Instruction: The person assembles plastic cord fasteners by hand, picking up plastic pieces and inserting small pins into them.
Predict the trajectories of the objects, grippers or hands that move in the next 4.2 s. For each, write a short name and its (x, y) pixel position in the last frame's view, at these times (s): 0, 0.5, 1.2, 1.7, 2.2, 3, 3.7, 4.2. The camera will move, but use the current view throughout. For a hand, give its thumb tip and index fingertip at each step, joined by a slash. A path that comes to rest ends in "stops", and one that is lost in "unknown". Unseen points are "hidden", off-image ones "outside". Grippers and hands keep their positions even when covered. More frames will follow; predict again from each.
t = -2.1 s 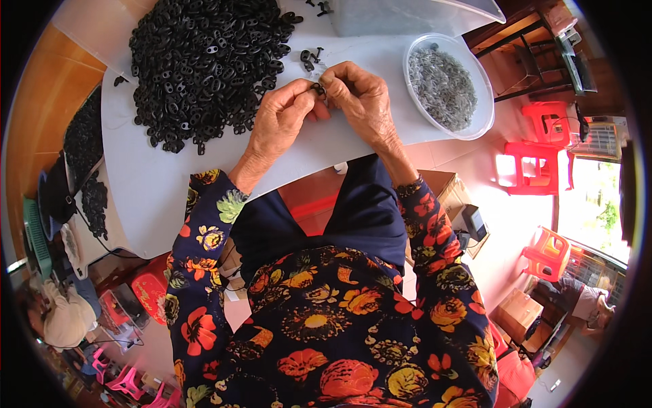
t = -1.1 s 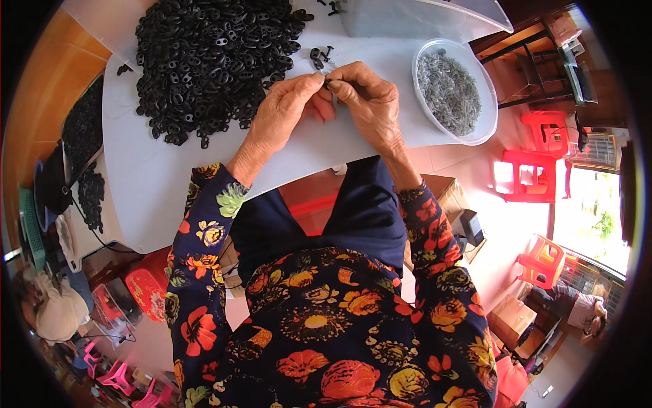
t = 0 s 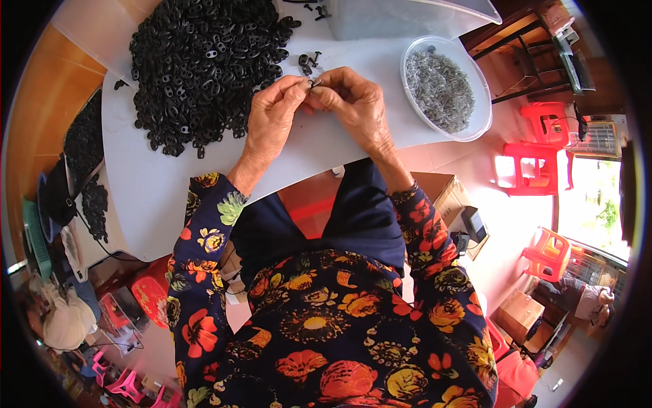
black oval fastener shell: (304, 61) (307, 63) (311, 65) (311, 73) (319, 72) (321, 76) (320, 79) (318, 81)
left hand: (307, 85)/(316, 89) (291, 63)/(305, 51) (308, 59)/(308, 59) (308, 64)/(313, 63) (319, 64)/(319, 60) (313, 75)/(309, 83) (310, 74)/(305, 86) (311, 75)/(306, 87)
right hand: (318, 87)/(320, 87) (327, 83)/(326, 82) (324, 81)/(322, 79) (322, 87)/(323, 74) (325, 83)/(331, 67) (323, 87)/(326, 69) (320, 90)/(321, 74) (317, 91)/(316, 74)

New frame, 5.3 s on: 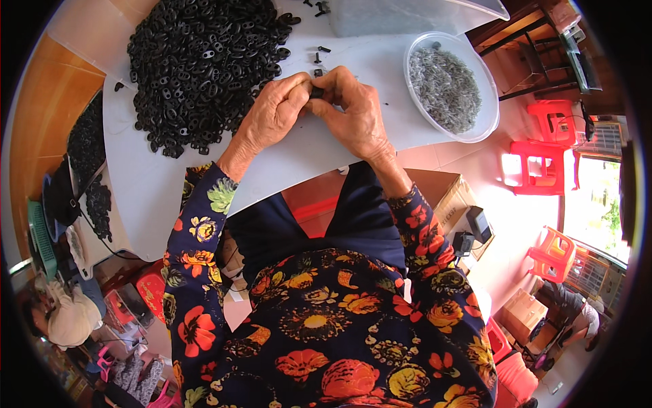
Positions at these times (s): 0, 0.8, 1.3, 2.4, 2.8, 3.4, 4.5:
small black plastic fastener insert: (318, 72) (318, 72) (318, 72) (317, 69) (312, 69) (322, 73) (293, 85)
left hand: (308, 84)/(303, 92) (312, 78)/(304, 92) (311, 104)/(307, 130) (294, 92)/(296, 123) (298, 95)/(297, 125) (318, 112)/(308, 128) (294, 86)/(300, 80)
right hand: (312, 104)/(322, 88) (314, 97)/(320, 85) outside (320, 66)/(321, 67) (315, 66)/(319, 68) (329, 75)/(325, 68) (306, 85)/(302, 80)

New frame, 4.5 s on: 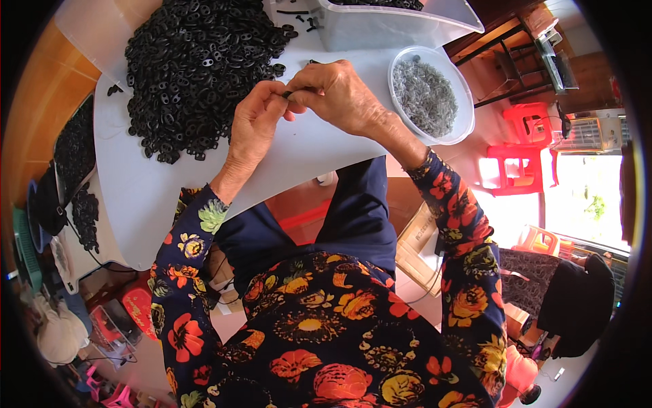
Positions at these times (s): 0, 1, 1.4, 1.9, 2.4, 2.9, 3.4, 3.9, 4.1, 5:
small black plastic fastener insert: (286, 95) (288, 98) (286, 96) (297, 103) (299, 102) (299, 102) (299, 102) (297, 102) (297, 102) (292, 98)
tiny metal spring pin: hidden hidden hidden (315, 95) (300, 95) (299, 96) (298, 98) hidden hidden hidden
left hand: (287, 96)/(292, 91) (285, 97)/(293, 99) (282, 96)/(291, 96) (290, 101)/(298, 105) (293, 101)/(301, 105) (292, 101)/(301, 103) (297, 103)/(303, 105) (293, 109)/(299, 106) (295, 109)/(300, 105) (285, 97)/(289, 101)
right hand: (299, 95)/(295, 91) (321, 95)/(321, 92) (319, 94)/(314, 89) (319, 99)/(313, 96) (306, 92)/(303, 84) (307, 94)/(305, 84) (302, 92)/(303, 99) (302, 89)/(305, 100) (301, 90)/(304, 100) (296, 95)/(300, 99)

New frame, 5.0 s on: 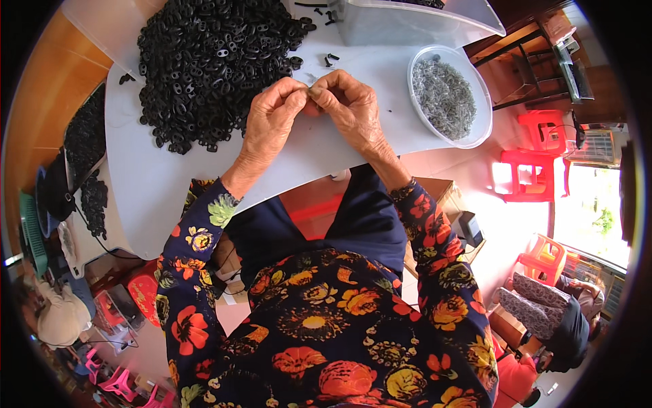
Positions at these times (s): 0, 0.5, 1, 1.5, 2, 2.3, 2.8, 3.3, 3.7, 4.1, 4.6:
black oval fastener shell: hidden hidden (301, 58) (311, 72) (311, 66) (317, 75) (315, 75) (315, 85) (314, 88) (315, 92) (316, 97)
left hand: (302, 91)/(306, 94) (301, 62)/(295, 62) (301, 57)/(302, 53) (304, 65)/(310, 63) (306, 60)/(311, 60) (313, 68)/(315, 68) (311, 74)/(307, 85) (309, 79)/(307, 93) (305, 82)/(302, 95) (306, 83)/(305, 98) (305, 87)/(308, 101)
right hand: (313, 89)/(318, 93) (310, 92)/(315, 96) (317, 85)/(314, 87) (323, 81)/(321, 75) (319, 84)/(323, 71) (320, 84)/(324, 67) (318, 86)/(321, 67) (307, 100)/(313, 77) (305, 102)/(310, 80) (310, 103)/(312, 81) (308, 105)/(313, 87)

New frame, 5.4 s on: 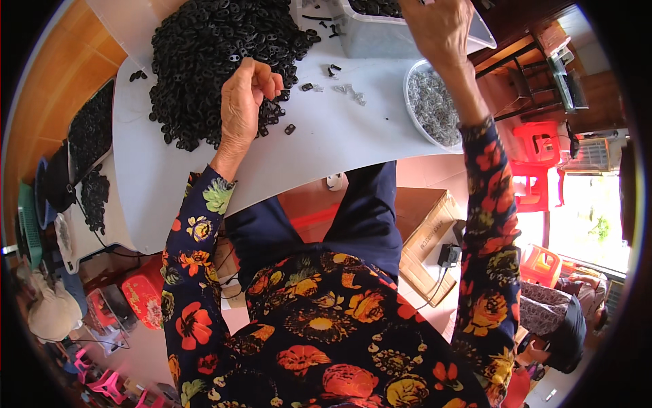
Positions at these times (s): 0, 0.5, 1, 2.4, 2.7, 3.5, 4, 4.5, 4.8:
small black plastic fastener insert: (307, 87) (305, 87) (301, 92) (293, 83) (295, 82) (299, 86) (297, 87) (302, 93) (308, 96)
left hand: (251, 60)/(267, 82) (260, 61)/(277, 86) (281, 73)/(290, 91) (289, 82)/(295, 83) (289, 82)/(296, 81) (292, 86)/(297, 89) (291, 84)/(297, 87) (298, 89)/(302, 94) (302, 95)/(305, 97)
right hand: outside (310, 85)/(310, 80) (308, 92)/(306, 87) (321, 83)/(321, 82) (323, 87)/(323, 86) (326, 97)/(325, 93) (323, 105)/(315, 106) (318, 94)/(313, 92) (316, 82)/(312, 81)

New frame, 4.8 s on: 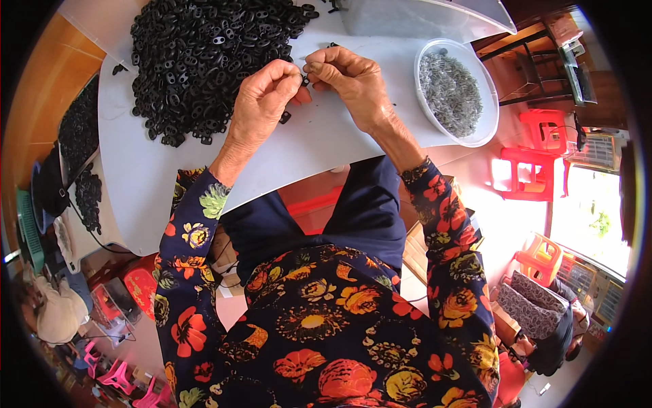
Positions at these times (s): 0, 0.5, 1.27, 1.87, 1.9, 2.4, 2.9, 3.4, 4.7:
small black plastic fastener insert: (305, 80) (306, 82) (307, 83) (312, 84) (312, 84) (309, 83) (313, 66) (316, 72) (317, 70)
left hand: (298, 78)/(302, 81) (300, 78)/(301, 81) (301, 80)/(301, 84) (305, 84)/(305, 84) (306, 85)/(306, 83) (302, 85)/(304, 79) (284, 60)/(287, 59) (258, 80)/(267, 67) (286, 84)/(295, 67)
right hand: (314, 63)/(309, 63) (316, 66)/(314, 64) (315, 70)/(320, 64) (316, 73)/(322, 62) (315, 72)/(322, 61) (312, 71)/(312, 76) (313, 64)/(318, 74) (320, 66)/(318, 68) (320, 66)/(316, 65)

